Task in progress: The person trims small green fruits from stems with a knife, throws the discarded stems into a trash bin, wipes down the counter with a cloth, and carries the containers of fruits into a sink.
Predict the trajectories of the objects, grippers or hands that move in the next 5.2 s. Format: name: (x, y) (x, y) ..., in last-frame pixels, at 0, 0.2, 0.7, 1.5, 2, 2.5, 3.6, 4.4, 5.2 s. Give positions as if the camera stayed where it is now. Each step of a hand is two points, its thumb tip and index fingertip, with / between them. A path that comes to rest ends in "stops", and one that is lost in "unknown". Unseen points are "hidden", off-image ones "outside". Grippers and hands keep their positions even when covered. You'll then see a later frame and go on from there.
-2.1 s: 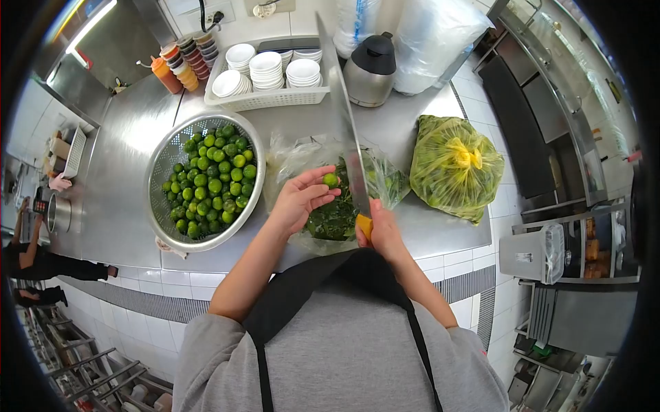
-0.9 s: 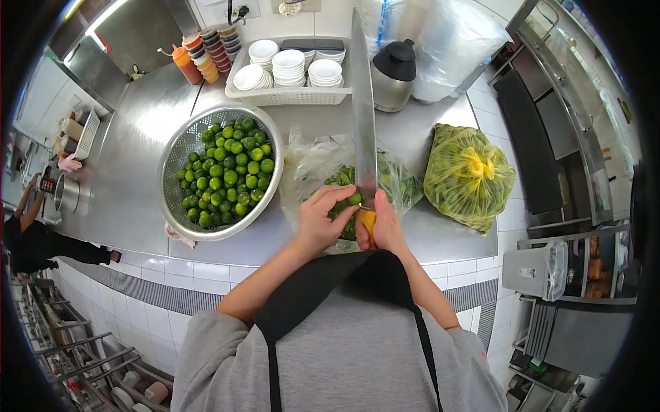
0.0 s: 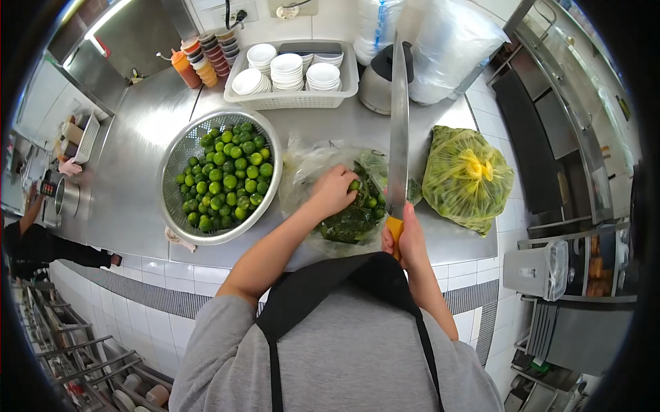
long knife with yellow handle: (398, 160) (395, 159) (367, 160) (360, 151) (413, 172) (392, 164) (366, 167) (359, 153) (417, 164)
small green fruit: (355, 185) (338, 175) (351, 185) hidden hidden hidden hidden hidden hidden
small green fruit: hidden hidden hidden hidden (373, 201) (339, 191) (353, 185) (352, 200) hidden
left hand: (355, 190)/(355, 177) (347, 177)/(346, 177) (354, 188)/(358, 178) (338, 199)/(340, 185) (373, 205)/(375, 194) (345, 194)/(345, 183) (350, 188)/(357, 177) (350, 205)/(350, 188) (377, 194)/(375, 188)
right hand: (407, 202)/(387, 195) (404, 204)/(385, 196) (382, 212)/(371, 197) (389, 191)/(357, 221) (424, 198)/(411, 200) (403, 206)/(397, 193) (383, 217)/(378, 196) (374, 199)/(355, 194) (425, 206)/(406, 199)

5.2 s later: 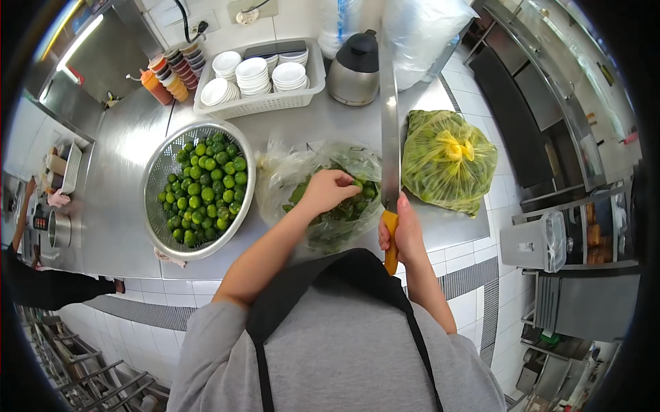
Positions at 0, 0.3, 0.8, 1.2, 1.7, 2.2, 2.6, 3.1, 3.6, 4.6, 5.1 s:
long knife with yellow handle: (390, 152) (350, 154) (312, 161) (320, 156) (323, 148) (397, 146) (390, 147) (371, 152) (344, 160) (337, 146) (381, 145)
small green fruit: (357, 185) (337, 189) (329, 197) (331, 189) hidden hidden hidden hidden hidden hidden hidden
small green fruit: hidden hidden hidden hidden hidden (358, 186) (350, 191) (313, 183) (330, 192) (332, 199) hidden
left hand: (355, 188)/(353, 182) (334, 195)/(340, 180) (329, 208)/(333, 185) (331, 199)/(330, 181) (320, 206)/(316, 190) (356, 192)/(359, 182) (355, 193)/(352, 184) (311, 172)/(319, 178) (330, 199)/(333, 179) (333, 205)/(328, 190) (338, 200)/(340, 192)
right hand: (403, 195)/(383, 190) (367, 205)/(357, 190) (344, 217)/(346, 189) (350, 215)/(345, 191) (352, 192)/(333, 185) (406, 188)/(384, 180) (396, 193)/(380, 184) (377, 200)/(366, 188) (358, 208)/(349, 197) (354, 190)/(336, 186) (399, 191)/(376, 183)

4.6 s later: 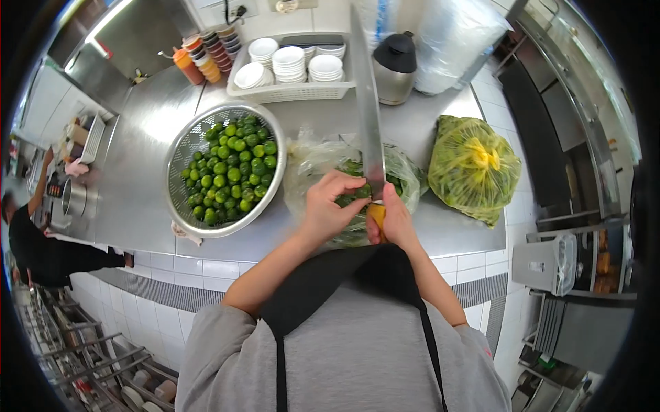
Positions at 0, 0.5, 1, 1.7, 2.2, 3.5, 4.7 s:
long knife with yellow handle: (371, 139) (414, 144) (413, 157) (370, 140) (372, 134) (400, 149) (374, 137)
small green fruit: hidden hidden (349, 173) (365, 178) (360, 187) hidden hidden
small green fruit: hidden hidden hidden hidden hidden (353, 181) (364, 192)
left hand: (362, 197)/(359, 181) (365, 193)/(368, 186) (356, 180)/(349, 173) (363, 185)/(365, 169) (360, 195)/(359, 178) (352, 176)/(361, 175) (366, 201)/(364, 183)
right hand: (384, 184)/(366, 179) (427, 190)/(405, 181) (419, 201)/(403, 193) (385, 201)/(378, 179) (386, 181)/(363, 183) (411, 199)/(394, 189) (386, 189)/(367, 190)

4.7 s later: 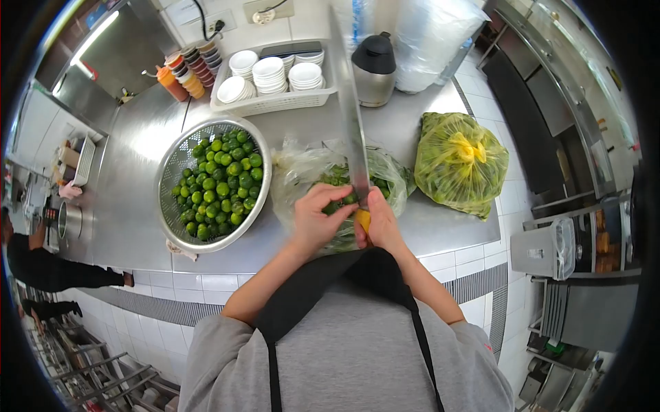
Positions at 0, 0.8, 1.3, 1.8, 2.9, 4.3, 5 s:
long knife with yellow handle: (355, 142) (419, 155) (393, 166) (377, 161) (376, 157) (362, 155) (351, 149)
small green fruit: hidden hidden hidden hidden (353, 206) (342, 197) (348, 192)
left hand: (352, 206)/(348, 188) (383, 175)/(390, 152) (349, 184)/(357, 167) (347, 195)/(355, 178) (356, 208)/(355, 199) (340, 205)/(341, 184) (350, 203)/(347, 184)
right hand: (370, 192)/(353, 195) (430, 187)/(412, 187) (408, 197)/(405, 189) (397, 189)/(387, 220) (388, 202)/(383, 186) (372, 202)/(366, 189) (370, 196)/(354, 192)

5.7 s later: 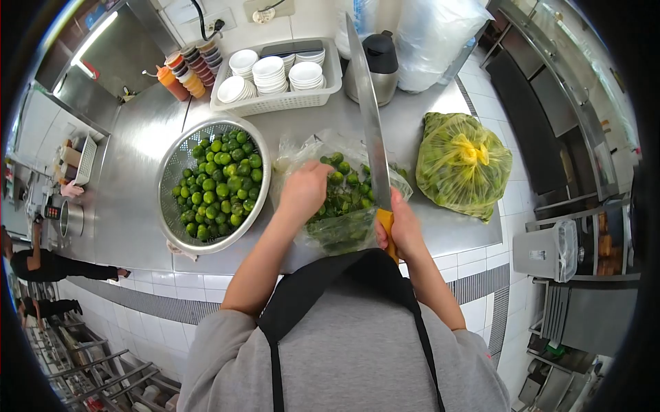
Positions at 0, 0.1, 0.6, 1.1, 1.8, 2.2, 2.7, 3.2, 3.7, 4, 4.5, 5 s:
long knife with yellow handle: (375, 146) (376, 148) (381, 150) (355, 159) (343, 154) (356, 147) (380, 138) (352, 148) (376, 149) (378, 153) (356, 152) (323, 159)
small green fruit: hidden hidden (335, 178) (339, 192) (347, 188) (350, 188) hidden hidden hidden hidden hidden hidden
left hand: (324, 177)/(329, 170) (330, 167)/(332, 161) (336, 179)/(339, 172) (344, 196)/(341, 185) (346, 194)/(348, 180) (352, 197)/(349, 180) (330, 196)/(333, 188) (352, 207)/(346, 192) (299, 184)/(301, 182) (293, 181)/(293, 174) (338, 195)/(342, 177) (344, 198)/(349, 183)
right hand: (395, 191)/(377, 184) (395, 194)/(378, 186) (393, 200)/(379, 191) (374, 207)/(361, 201) (370, 213)/(362, 191) (372, 195)/(357, 196) (397, 183)/(379, 200) (381, 195)/(360, 196) (397, 194)/(374, 189) (397, 198)/(374, 193) (378, 203)/(362, 193) (352, 219)/(360, 187)

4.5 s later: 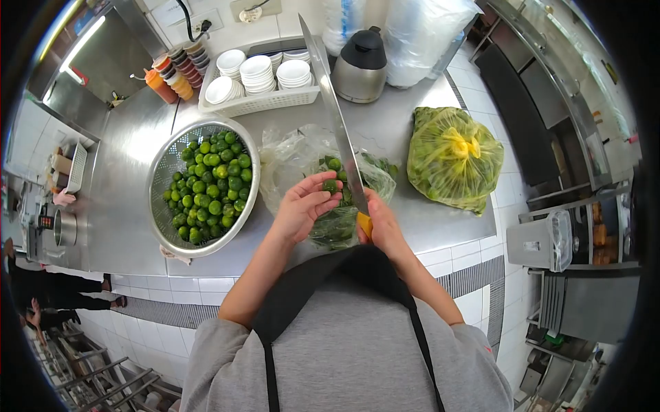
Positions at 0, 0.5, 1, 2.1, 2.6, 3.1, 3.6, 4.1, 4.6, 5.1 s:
long knife with yellow handle: (345, 149) (313, 157) (329, 153) (362, 146) (368, 149) (358, 154) stops
left hand: (328, 193)/(333, 174) (335, 195)/(340, 181) (330, 192)/(331, 176) (322, 184)/(327, 175) (321, 188)/(312, 186) (330, 189)/(323, 192) (329, 187)/(323, 192) (320, 181)/(328, 183) (315, 176)/(319, 185) (326, 188)/(322, 180)
right hand: (369, 199)/(353, 190) (343, 216)/(351, 184) (354, 208)/(347, 189) (382, 192)/(362, 187) (384, 196)/(365, 191) (374, 202)/(360, 194) stops

